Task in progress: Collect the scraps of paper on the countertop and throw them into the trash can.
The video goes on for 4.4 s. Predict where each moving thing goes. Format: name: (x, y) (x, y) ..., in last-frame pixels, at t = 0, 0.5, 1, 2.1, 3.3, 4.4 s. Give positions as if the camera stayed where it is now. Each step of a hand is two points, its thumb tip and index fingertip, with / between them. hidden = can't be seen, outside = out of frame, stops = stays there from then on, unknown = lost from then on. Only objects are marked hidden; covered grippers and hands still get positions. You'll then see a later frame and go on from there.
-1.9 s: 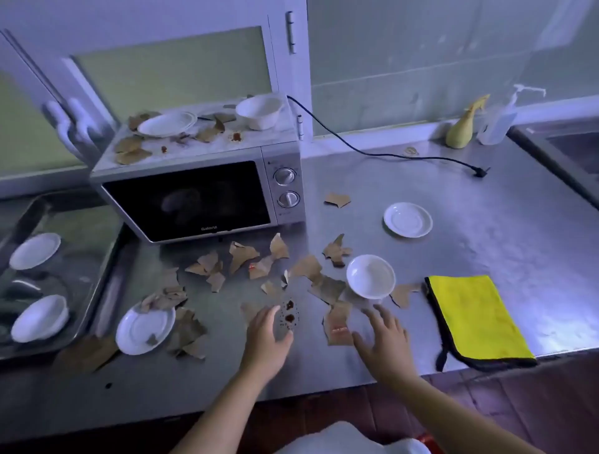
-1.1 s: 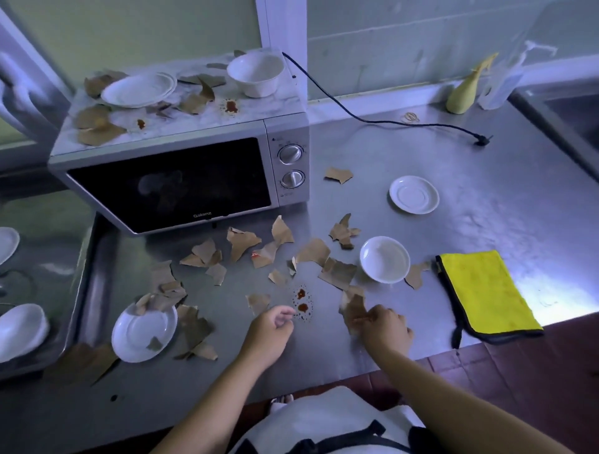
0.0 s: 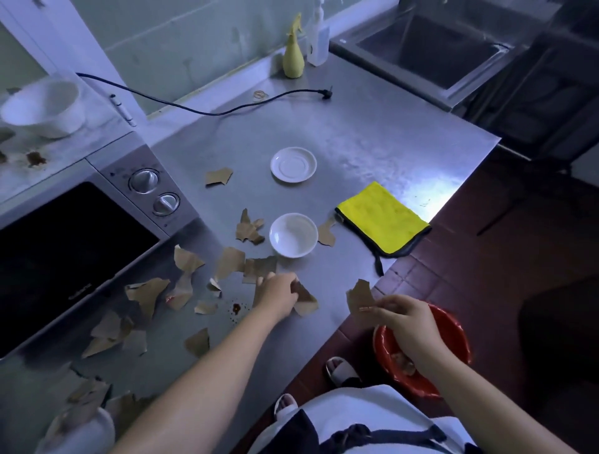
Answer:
bunch of brown paper scraps: (360, 300) (341, 292) (319, 328) (223, 388) outside (220, 440)
brown paper scrap with red lettering: (304, 300) (340, 324) (335, 336) hidden hidden hidden
crumpled brown paper scrap: (152, 427) (152, 427) (152, 427) (157, 428) (182, 400) hidden
left hand: (293, 291)/(297, 283) (328, 320)/(326, 311) (309, 330)/(306, 332) outside/(144, 433) outside (145, 407)/(141, 410)
right hand: (367, 312)/(370, 308) (355, 291)/(351, 291) (324, 318)/(322, 321) (238, 374)/(226, 382) outside/(167, 449) (227, 441)/(233, 419)

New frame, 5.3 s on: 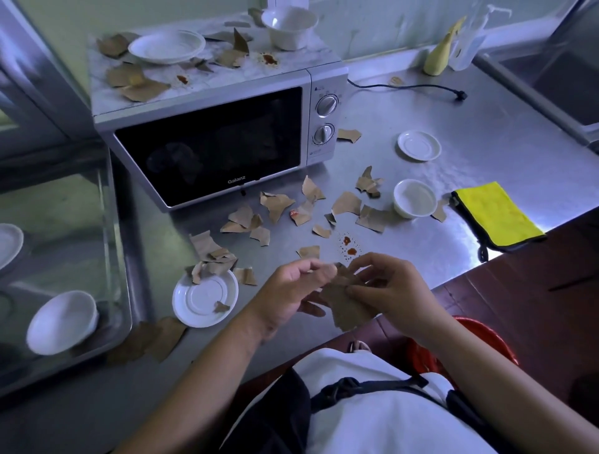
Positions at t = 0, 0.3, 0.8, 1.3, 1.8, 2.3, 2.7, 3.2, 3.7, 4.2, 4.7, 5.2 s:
bunch of brown paper scraps: (344, 300) (361, 301) (392, 258) (414, 241) (448, 238) (457, 228) (447, 228) (443, 223) (459, 213) (452, 215) (449, 222) (440, 229)
small tapered brown paper scrap: (309, 252) (309, 252) (309, 252) (309, 252) (311, 254) (312, 261) (352, 232) (437, 215) hidden hidden hidden hidden
left hand: (335, 267)/(339, 276) (357, 290)/(361, 280) (380, 260)/(374, 258) (343, 247)/(336, 245) (314, 262)/(306, 255) (315, 266)/(310, 263) (356, 243)/(354, 234) (434, 229)/(433, 220) (458, 227)/(459, 219) (442, 228)/(450, 223) (459, 216)/(430, 209) (438, 238)/(435, 231)
right hand: (348, 287)/(346, 273) (361, 293)/(362, 270) (406, 260)/(398, 252) (427, 240)/(429, 227) (460, 239)/(460, 226) (468, 227)/(466, 216) (456, 226)/(454, 217) (452, 222)/(437, 222) (468, 213)/(451, 208) (465, 218)/(445, 217) (457, 224)/(447, 219) (463, 226)/(450, 212)

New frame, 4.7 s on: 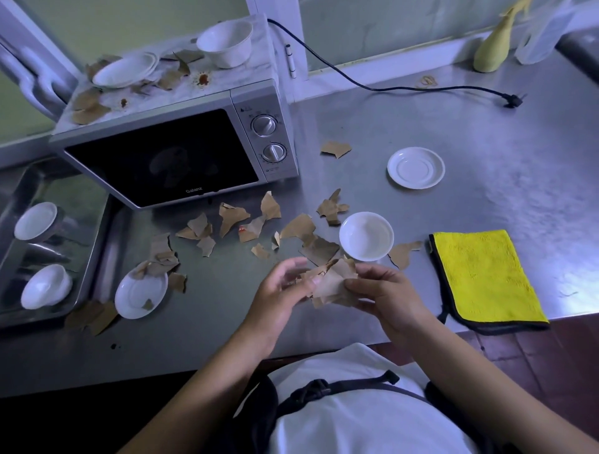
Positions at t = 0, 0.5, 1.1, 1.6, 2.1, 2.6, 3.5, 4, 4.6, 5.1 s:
bunch of brown paper scraps: (329, 284) (328, 287) (295, 304) (273, 295) (232, 294) (207, 321) (205, 326) (205, 303) (199, 321) (182, 302)
notched brown paper scrap: (402, 254) (402, 254) (401, 259) (398, 272) (236, 302) hidden hidden hidden hidden hidden
square brown paper scrap: (319, 250) (319, 250) (319, 250) (319, 250) (319, 250) (319, 250) (319, 250) (315, 251) (329, 258) (242, 278)
left hand: (320, 282)/(312, 263) (321, 298)/(319, 288) (286, 314)/(282, 304) (262, 302)/(262, 292) (232, 297)/(233, 279) (189, 321)/(205, 307) (210, 319)/(208, 304) (201, 304)/(198, 288) (193, 330)/(189, 307) (180, 310)/(175, 296)
right hand: (346, 287)/(340, 277) (354, 290)/(347, 270) (403, 263)/(412, 248) (413, 284)/(407, 280) (252, 291)/(246, 290) (225, 313)/(224, 305) (218, 321)/(207, 317) (299, 262)/(299, 247) (307, 235)/(313, 230) (217, 286)/(213, 287)

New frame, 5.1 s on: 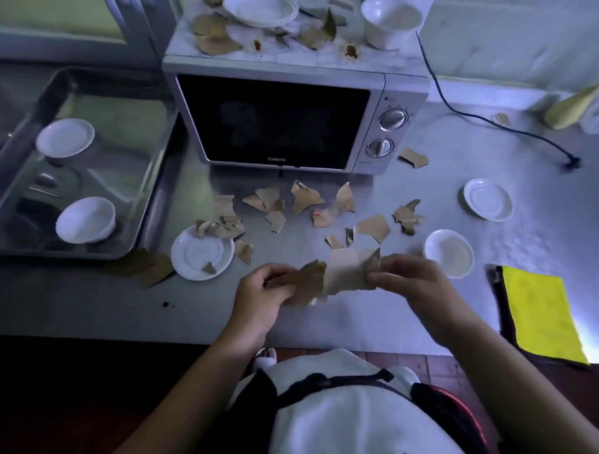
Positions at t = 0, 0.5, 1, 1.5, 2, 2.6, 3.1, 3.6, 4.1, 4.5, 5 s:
bunch of brown paper scraps: (303, 283) (311, 296) (305, 306) (296, 309) (316, 309) (333, 321) (326, 307) (316, 304) (355, 305) (428, 292) (486, 292)
square brown paper scrap: (351, 270) (323, 293) (316, 303) hidden hidden hidden hidden hidden hidden hidden hidden
small creased brown paper scrap: (243, 252) (243, 252) (243, 252) (243, 252) (248, 252) (282, 271) (326, 295) (320, 301) hidden hidden hidden
left hand: (296, 290)/(299, 275) (295, 299)/(306, 281) (294, 302)/(303, 285) (287, 307)/(291, 291) (237, 247)/(251, 246) (254, 245)/(256, 245) (312, 302)/(311, 294) (308, 295)/(311, 284) (352, 303)/(357, 277) (381, 250)/(380, 245) (381, 230)/(364, 214)
right hand: (370, 279)/(370, 280) (323, 301)/(336, 308) (317, 312)/(326, 294) (313, 316)/(310, 307) (332, 321)/(331, 310) (348, 336)/(349, 324) (335, 316)/(335, 301) (327, 311)/(320, 295) (367, 316)/(364, 304) (438, 303)/(439, 290) (496, 301)/(496, 289)

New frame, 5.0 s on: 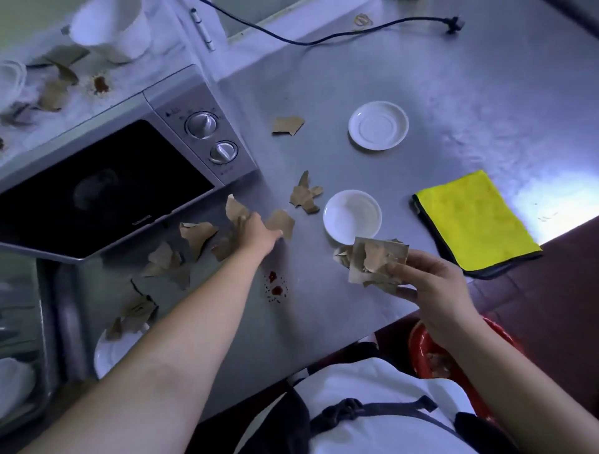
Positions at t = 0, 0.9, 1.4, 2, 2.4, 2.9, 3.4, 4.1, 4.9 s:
bunch of brown paper scraps: (374, 263) (352, 269) (321, 301) (273, 345) (179, 377) (93, 404) (90, 414) (71, 410) (31, 433)
broad brown paper scrap: (280, 223) (329, 282) (322, 301) (275, 342) hidden hidden hidden hidden hidden
large rounded brown paper scrap: (90, 395) (90, 395) (90, 395) (90, 395) (90, 395) (90, 395) (81, 392) outside (30, 419)
left hand: (279, 230)/(258, 220) (316, 277)/(317, 262) (308, 295)/(299, 278) (263, 337)/(250, 319) (155, 380)/(147, 364) (83, 427)/(68, 414) (84, 406)/(82, 403) outside (39, 427)/outside
right hand: (386, 268)/(383, 254) (356, 272)/(348, 263) (339, 298)/(324, 295) (288, 338)/(285, 335) (195, 357)/(183, 361) (109, 394)/(95, 391) (104, 412)/(91, 407) (79, 409)/(71, 398) (27, 441)/(12, 431)

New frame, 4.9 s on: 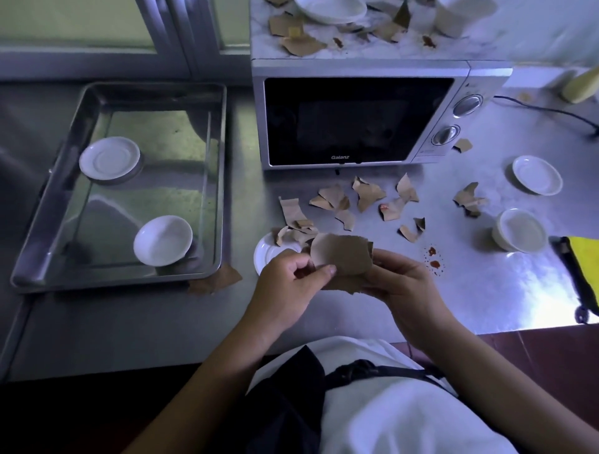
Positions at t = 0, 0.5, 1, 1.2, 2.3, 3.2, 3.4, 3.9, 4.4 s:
bunch of brown paper scraps: (344, 265) (333, 284) (329, 308) (327, 316) (347, 292) (337, 282) (332, 281) (332, 283) (334, 293)
large rounded brown paper scrap: (341, 254) (329, 275) hidden hidden hidden hidden hidden hidden hidden
brown paper scrap with red and yellow print: (205, 283) (205, 283) (205, 283) (205, 283) (208, 311) (202, 311) (190, 307) (294, 281) (322, 293)
triangular brown paper scrap: (228, 275) (228, 275) (228, 275) (228, 275) (228, 316) (220, 318) stops
left hand: (332, 266)/(306, 287) (328, 296)/(317, 246) (321, 310)/(321, 287) (317, 308)/(317, 296) (218, 344)/(209, 318) (197, 316)/(197, 321) (182, 315)/(178, 313) (282, 276)/(282, 252) (316, 284)/(313, 282)
right hand: (358, 266)/(350, 253) (357, 279)/(339, 274) (349, 307)/(340, 295) (349, 315)/(338, 304) (367, 297)/(362, 283) (357, 286)/(351, 273) (352, 284)/(346, 271) (345, 283)/(339, 270) (355, 295)/(339, 280)

